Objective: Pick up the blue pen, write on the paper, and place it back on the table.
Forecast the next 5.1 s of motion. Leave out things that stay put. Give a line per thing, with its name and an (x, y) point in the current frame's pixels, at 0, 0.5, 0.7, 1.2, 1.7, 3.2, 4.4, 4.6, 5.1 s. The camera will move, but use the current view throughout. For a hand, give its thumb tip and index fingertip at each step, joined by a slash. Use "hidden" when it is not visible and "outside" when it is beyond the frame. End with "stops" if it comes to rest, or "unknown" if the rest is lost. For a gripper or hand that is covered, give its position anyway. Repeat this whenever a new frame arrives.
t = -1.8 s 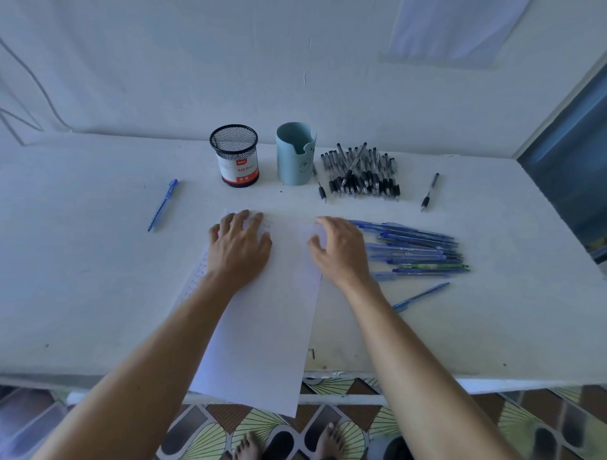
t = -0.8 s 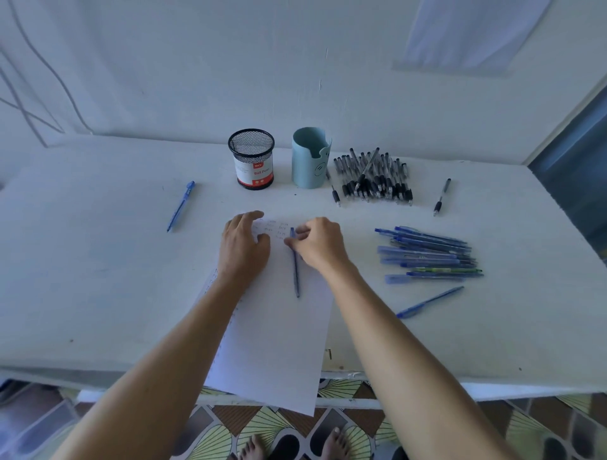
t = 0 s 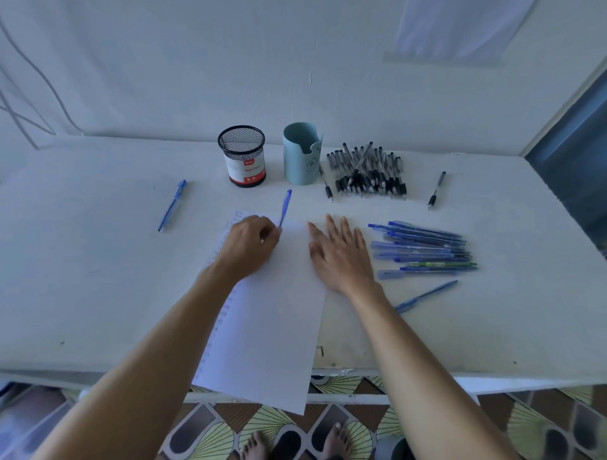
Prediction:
blue ballpoint pen: (283, 216) (245, 186) (233, 199) (234, 199) (239, 212) (249, 214) (204, 187) (177, 180) (176, 193)
left hand: (273, 230)/(269, 242) (254, 188)/(254, 200) (201, 171)/(228, 215) (237, 181)/(265, 201) (252, 228)/(242, 226) (258, 229)/(249, 225) (203, 180)/(218, 187) (169, 190)/(171, 186) (174, 201)/(161, 206)

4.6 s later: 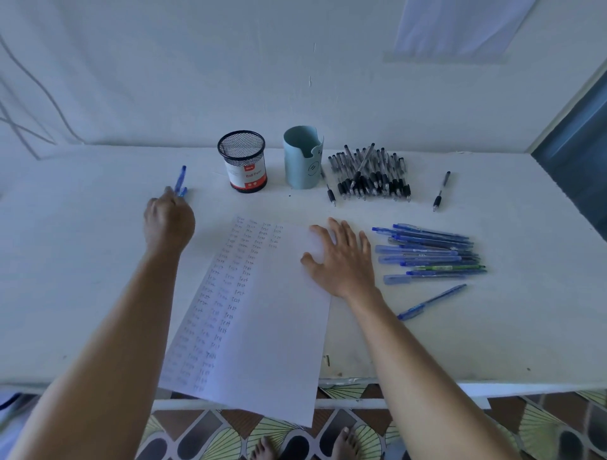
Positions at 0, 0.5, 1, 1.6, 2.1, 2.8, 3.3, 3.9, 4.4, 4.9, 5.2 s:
blue ballpoint pen: (177, 188) (176, 201) (174, 215) stops
blue ballpoint pen: (431, 231) (431, 231) (431, 231) (407, 226) (394, 214) (299, 275) (285, 258) (241, 211) (241, 213) (239, 221) (244, 220)
left hand: (170, 198)/(172, 193) (175, 209)/(163, 214) (287, 244)/(282, 217) (288, 244)/(282, 219) (289, 244)/(282, 219) (287, 237)/(282, 228) (285, 242)/(279, 258) (223, 189)/(234, 222) (255, 195)/(262, 213) (255, 238)/(245, 236) (253, 240)/(248, 233)
right hand: (307, 253)/(314, 224) (307, 253)/(314, 225) (311, 250)/(313, 227) (414, 229)/(403, 222) (396, 213)/(390, 211) (315, 229)/(314, 238) (318, 250)/(327, 222) stops

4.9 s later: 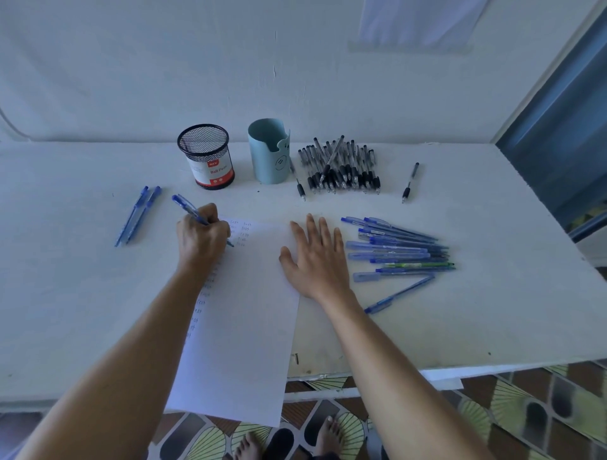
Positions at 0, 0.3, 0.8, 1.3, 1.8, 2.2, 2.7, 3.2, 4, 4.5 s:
blue ballpoint pen: (202, 220) (207, 219) (209, 222) (212, 223) (181, 219) (193, 219) (116, 198) (118, 224) stops
blue ballpoint pen: (401, 229) (401, 229) (401, 229) (401, 229) (401, 229) (401, 229) (401, 229) (401, 229) (401, 229) (367, 219)
left hand: (221, 237)/(210, 236) (219, 240)/(212, 232) (221, 238)/(216, 233) (224, 238)/(219, 232) (209, 228)/(204, 221) (183, 199)/(207, 203) (121, 210)/(110, 192) (197, 220)/(187, 198) (240, 238)/(232, 214) (241, 238)/(233, 214)
right hand: (286, 247)/(296, 218) (286, 247)/(296, 218) (286, 247)/(296, 218) (286, 248)/(296, 219) (286, 247)/(296, 218) (286, 247)/(297, 218) (286, 247)/(295, 219) (285, 247)/(295, 220) (333, 221)/(328, 207) (371, 221)/(365, 215)

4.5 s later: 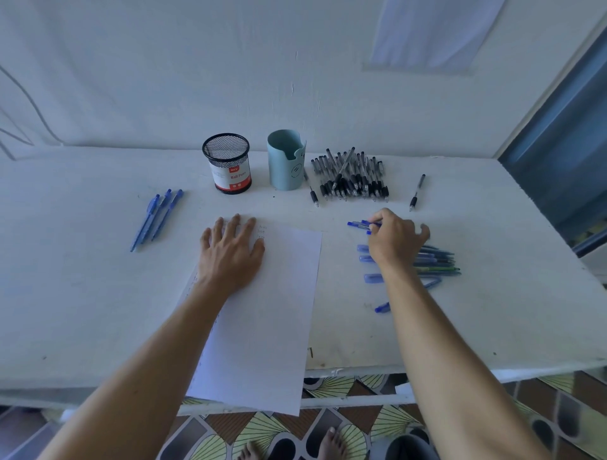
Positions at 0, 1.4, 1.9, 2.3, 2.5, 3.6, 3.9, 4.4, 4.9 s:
blue ballpoint pen: (377, 225) (289, 270) (248, 211) (212, 216) (200, 216) (225, 226) (227, 227) (231, 228) (204, 219)
left hand: (258, 239)/(250, 217) (291, 248)/(265, 257) (238, 183)/(254, 209) (201, 183)/(229, 193) (191, 194)/(229, 203) (236, 244)/(228, 236) (236, 243)/(230, 236) (239, 244)/(236, 237) (213, 204)/(212, 209)
right hand: (381, 226)/(375, 221) (307, 248)/(310, 224) (303, 253)/(311, 226) stops

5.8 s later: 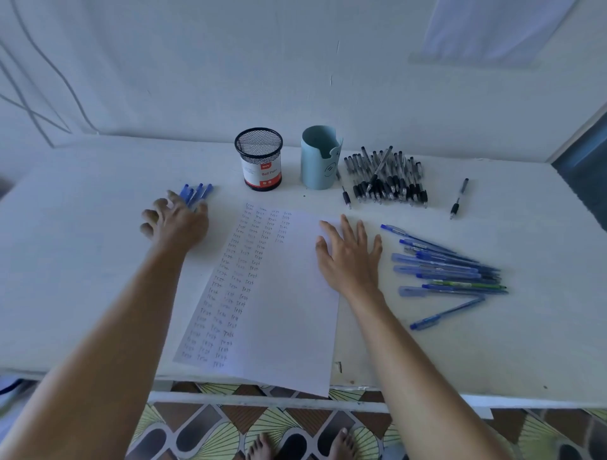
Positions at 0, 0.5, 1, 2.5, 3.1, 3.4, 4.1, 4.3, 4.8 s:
blue ballpoint pen: (181, 195) (176, 217) stops
blue ballpoint pen: (417, 239) (417, 239) (363, 211) (251, 211) (256, 209) (258, 208) (255, 216) stops
left hand: (198, 200)/(167, 193) (293, 239)/(285, 215) (292, 240)/(285, 216) (240, 182)/(245, 219) (238, 172)/(260, 201) (270, 195)/(280, 210) (261, 235)/(257, 228) (261, 235)/(259, 228) (265, 235)/(262, 229)
right hand: (321, 239)/(324, 221) (345, 236)/(342, 220) (354, 213)/(354, 204) (330, 248)/(332, 223) stops

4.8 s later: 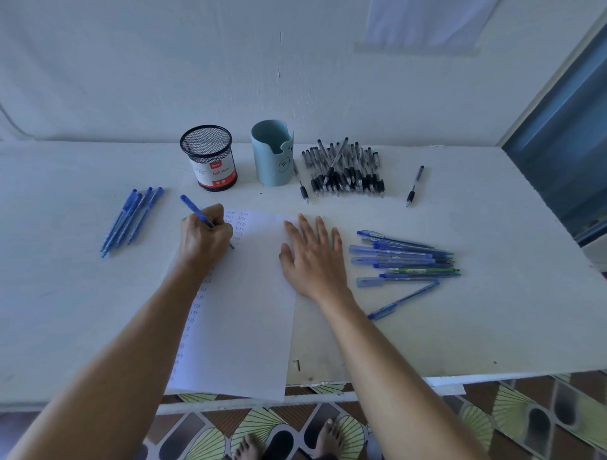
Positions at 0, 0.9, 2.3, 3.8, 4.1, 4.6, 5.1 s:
blue ballpoint pen: (206, 220) (194, 207) hidden hidden hidden hidden hidden
blue ballpoint pen: (395, 240) (395, 240) (395, 240) (395, 240) (259, 277) (229, 202) (166, 225)
left hand: (219, 237)/(212, 231) (195, 194)/(195, 202) (220, 228)/(211, 208) (253, 257)/(238, 254) (263, 276)/(234, 269) (221, 206)/(227, 206) (138, 199)/(154, 233)
right hand: (286, 245)/(290, 219) (286, 245)/(289, 219) (275, 231)/(275, 209) (272, 234)/(273, 218) (278, 248)/(281, 222) stops

